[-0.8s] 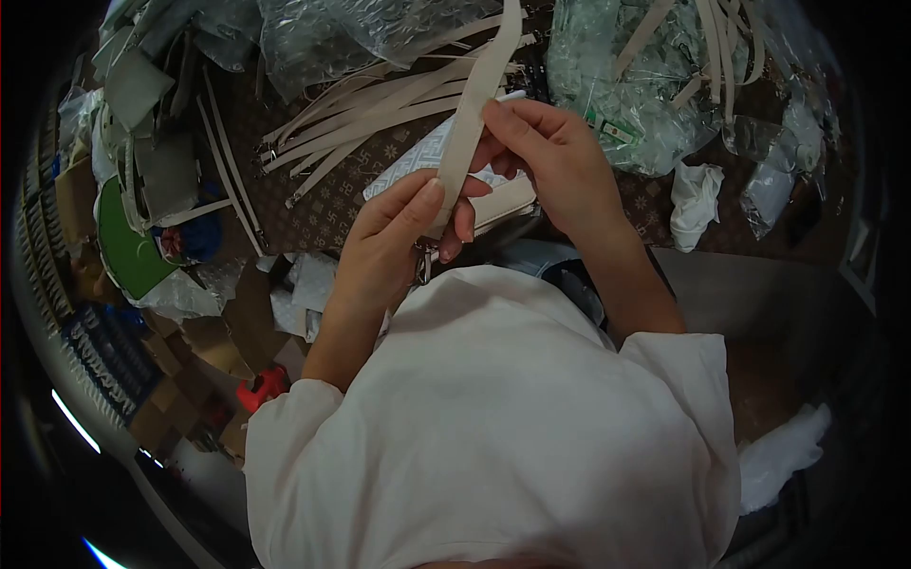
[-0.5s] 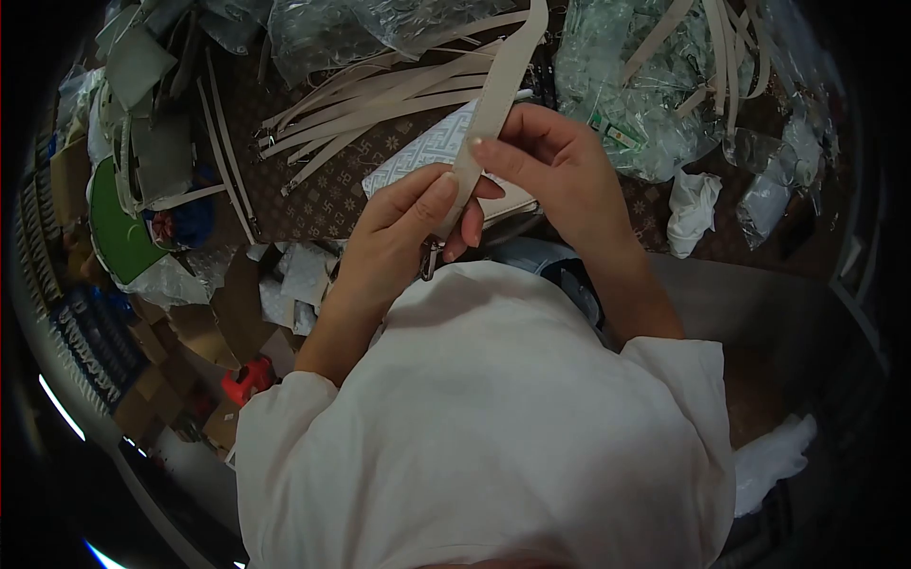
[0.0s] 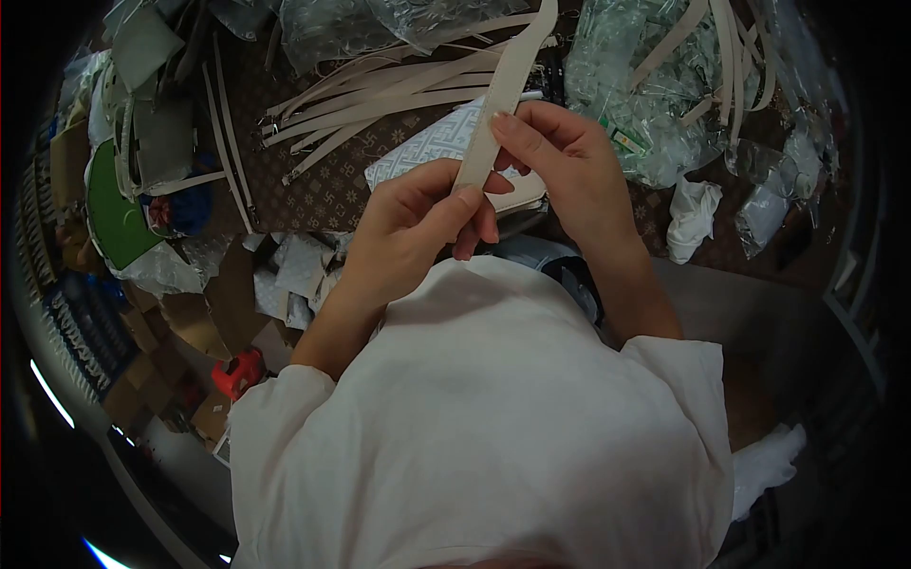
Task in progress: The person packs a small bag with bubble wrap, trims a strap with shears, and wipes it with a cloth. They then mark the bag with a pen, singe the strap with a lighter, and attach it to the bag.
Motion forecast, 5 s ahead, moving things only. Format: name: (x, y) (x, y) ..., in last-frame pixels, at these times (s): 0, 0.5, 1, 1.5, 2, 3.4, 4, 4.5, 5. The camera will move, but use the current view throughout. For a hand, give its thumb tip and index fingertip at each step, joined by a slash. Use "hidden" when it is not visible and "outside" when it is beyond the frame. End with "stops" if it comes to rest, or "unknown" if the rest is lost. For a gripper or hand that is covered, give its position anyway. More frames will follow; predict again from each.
beige strap with metal clasps: (501, 97) (505, 100) (532, 38) (411, 153) (403, 185) (417, 237) (465, 240) (465, 233) (464, 227)
small white patterned zip bag with beige trim: (438, 147) (438, 147) (438, 147) (438, 147) (438, 187) (496, 199) (442, 172) (428, 172) (452, 172)
left hand: (476, 187)/(504, 186) (481, 186)/(503, 191) (457, 208)/(465, 190) (362, 266)/(406, 247) (324, 142)/(348, 114) (395, 268)/(400, 254) (448, 262)/(437, 254) (460, 234)/(457, 223) (439, 235)/(449, 219)
right hand: (500, 121)/(492, 148) (501, 124)/(495, 154) (501, 140)/(502, 111) (470, 95)/(438, 74) (458, 236)/(441, 195) (476, 173)/(473, 167) (476, 166)/(473, 159) (480, 172)/(477, 169) (504, 197)/(465, 156)

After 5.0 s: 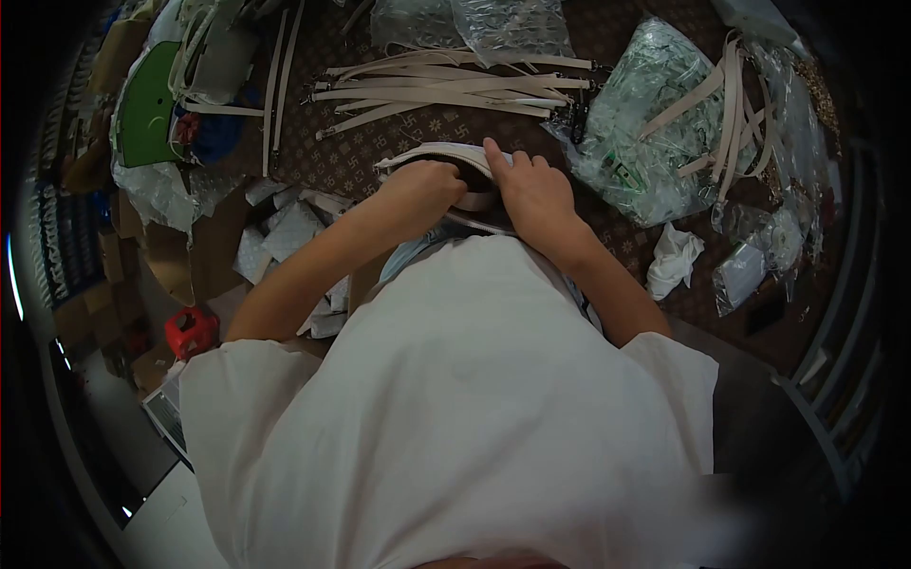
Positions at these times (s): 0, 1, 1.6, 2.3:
small white patterned zip bag with beige trim: (470, 174) (457, 173) (504, 163) (481, 176)
left hand: (455, 200)/(467, 191) (364, 183)/(369, 173) (373, 200)/(376, 190) (354, 213)/(351, 212)
right hand: (517, 188)/(496, 142) (454, 173)/(426, 141) (394, 196)/(394, 191) (511, 157)/(531, 163)

